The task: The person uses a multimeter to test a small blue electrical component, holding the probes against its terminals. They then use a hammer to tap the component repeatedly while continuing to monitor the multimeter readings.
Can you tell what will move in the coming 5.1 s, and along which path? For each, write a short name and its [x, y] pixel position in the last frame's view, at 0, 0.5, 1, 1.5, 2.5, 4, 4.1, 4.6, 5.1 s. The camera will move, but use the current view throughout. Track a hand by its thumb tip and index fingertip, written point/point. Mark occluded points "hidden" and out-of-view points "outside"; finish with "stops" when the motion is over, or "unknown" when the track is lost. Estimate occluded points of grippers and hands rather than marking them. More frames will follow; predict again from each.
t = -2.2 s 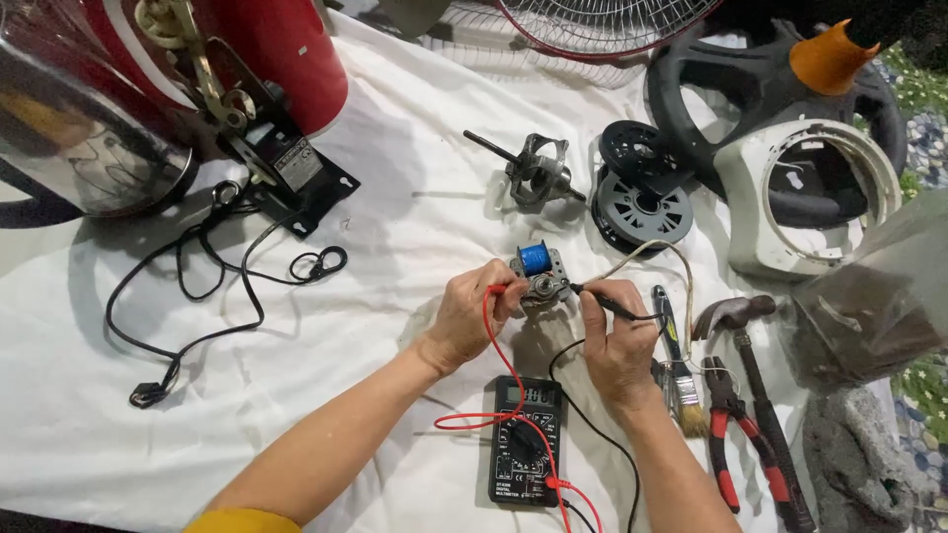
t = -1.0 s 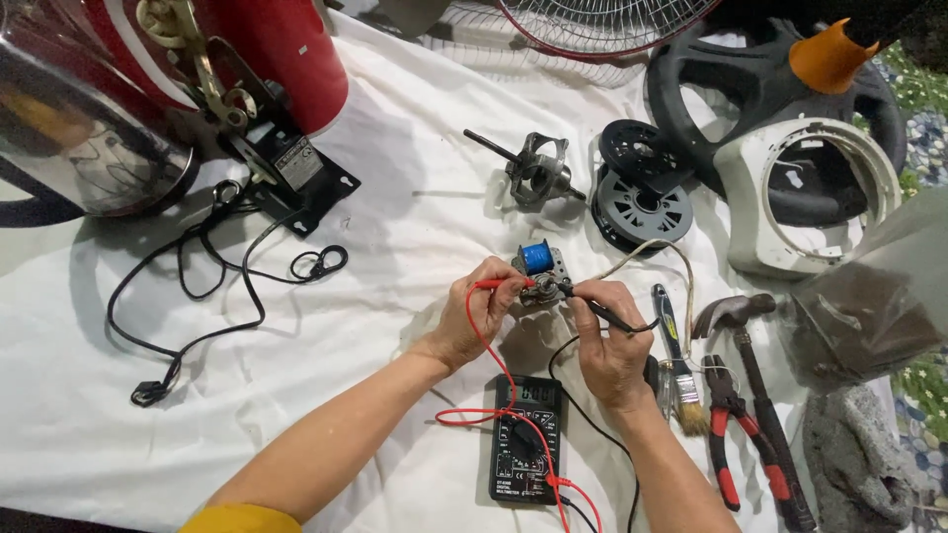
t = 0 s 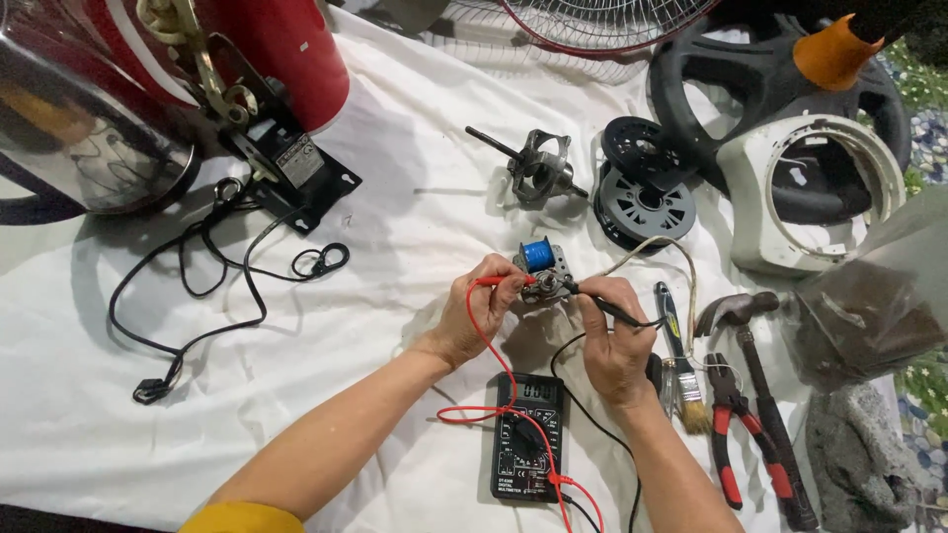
black multimeter probe: [604, 303] [598, 308] [602, 306] [599, 307] [604, 306] [584, 314] [580, 316] [582, 321] [600, 315]
right hand: [586, 291]/[581, 289] [577, 293]/[575, 291] [582, 292]/[579, 289] [580, 291]/[577, 288] [582, 292]/[580, 288] [560, 298]/[557, 296] [556, 299]/[553, 296] [558, 304]/[556, 302] [575, 298]/[570, 299]

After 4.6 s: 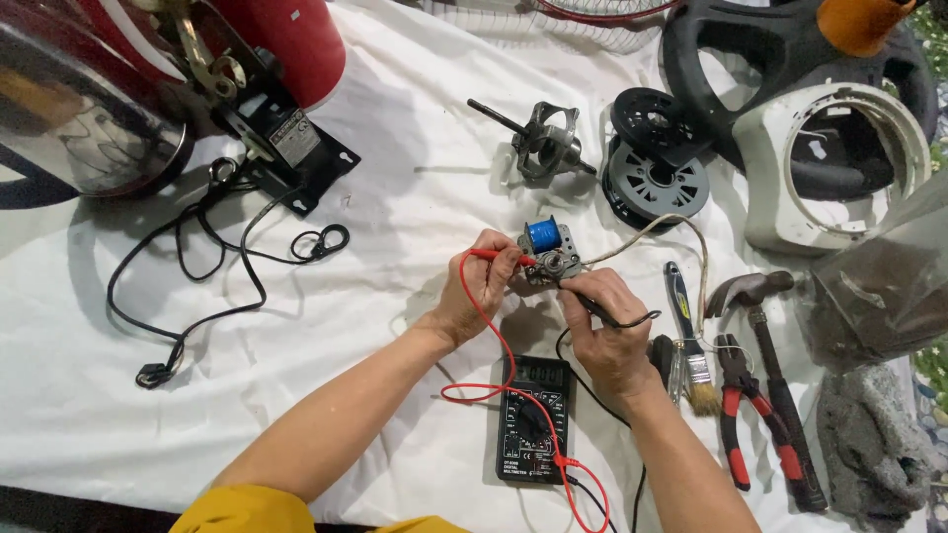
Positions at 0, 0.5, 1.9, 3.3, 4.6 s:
black multimeter probe: [588, 303] [607, 297] [611, 285] [605, 282] [613, 285]
right hand: [563, 286]/[561, 284] [581, 280]/[576, 281] [593, 270]/[585, 269] [590, 268]/[585, 261] [600, 270]/[588, 271]

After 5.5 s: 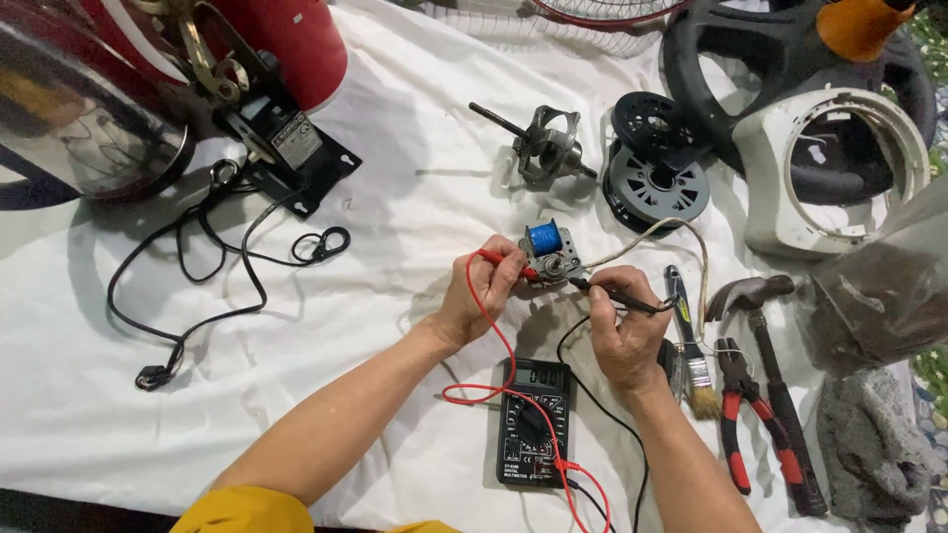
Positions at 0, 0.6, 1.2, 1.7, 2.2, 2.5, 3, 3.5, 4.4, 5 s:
right hand: [599, 282]/[593, 281] [592, 285]/[589, 286] [602, 283]/[598, 282] [599, 280]/[595, 280] [603, 275]/[593, 275] [595, 276]/[593, 273] [592, 274]/[589, 268] [596, 272]/[594, 269] [616, 274]/[605, 277] [618, 277]/[603, 282]

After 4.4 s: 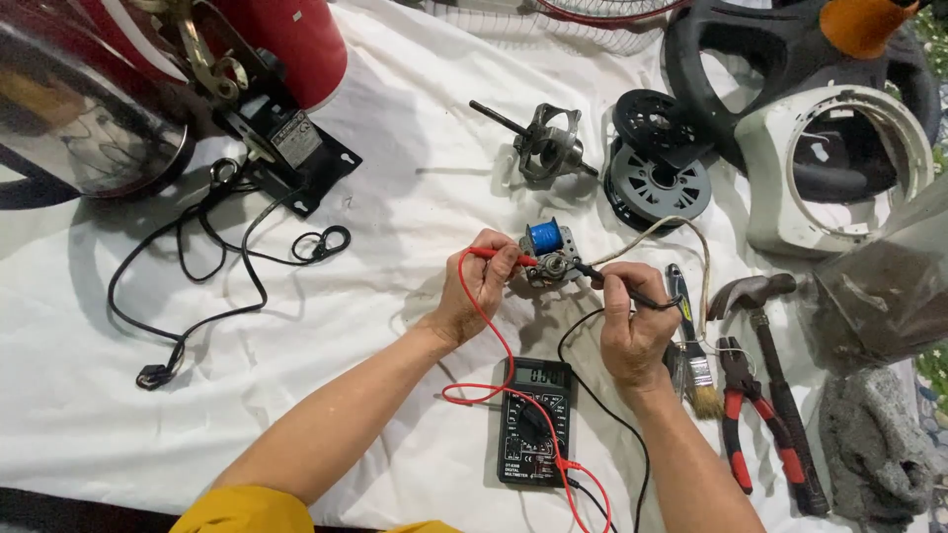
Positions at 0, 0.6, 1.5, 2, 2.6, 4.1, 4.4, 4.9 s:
left hand: [519, 245]/[523, 259] [516, 245]/[520, 257] [525, 250]/[527, 263] [536, 261]/[535, 270] [523, 256]/[524, 268] [516, 250]/[520, 264] stops
right hand: [617, 273]/[607, 276] [619, 276]/[605, 281] [603, 283]/[591, 288] [613, 276]/[598, 283] [603, 282]/[594, 289] [611, 282]/[596, 288] [615, 279]/[600, 284] [608, 272]/[597, 276]

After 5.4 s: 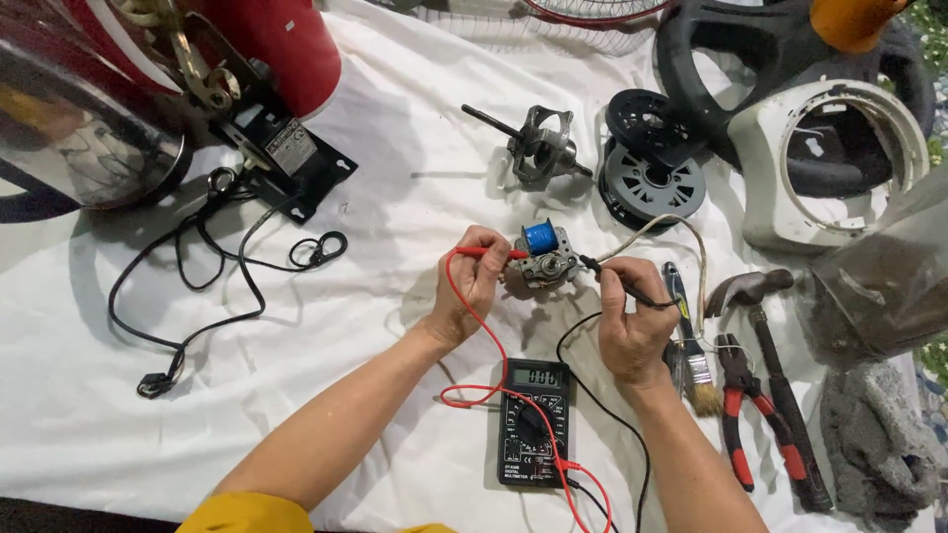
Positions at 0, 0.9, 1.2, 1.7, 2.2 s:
left hand: [505, 241]/[507, 251] [509, 239]/[525, 258] [510, 241]/[522, 251] stops
right hand: [613, 267]/[604, 268] [602, 258]/[594, 245] [613, 260]/[601, 252] [607, 262]/[594, 258] [609, 263]/[596, 259]

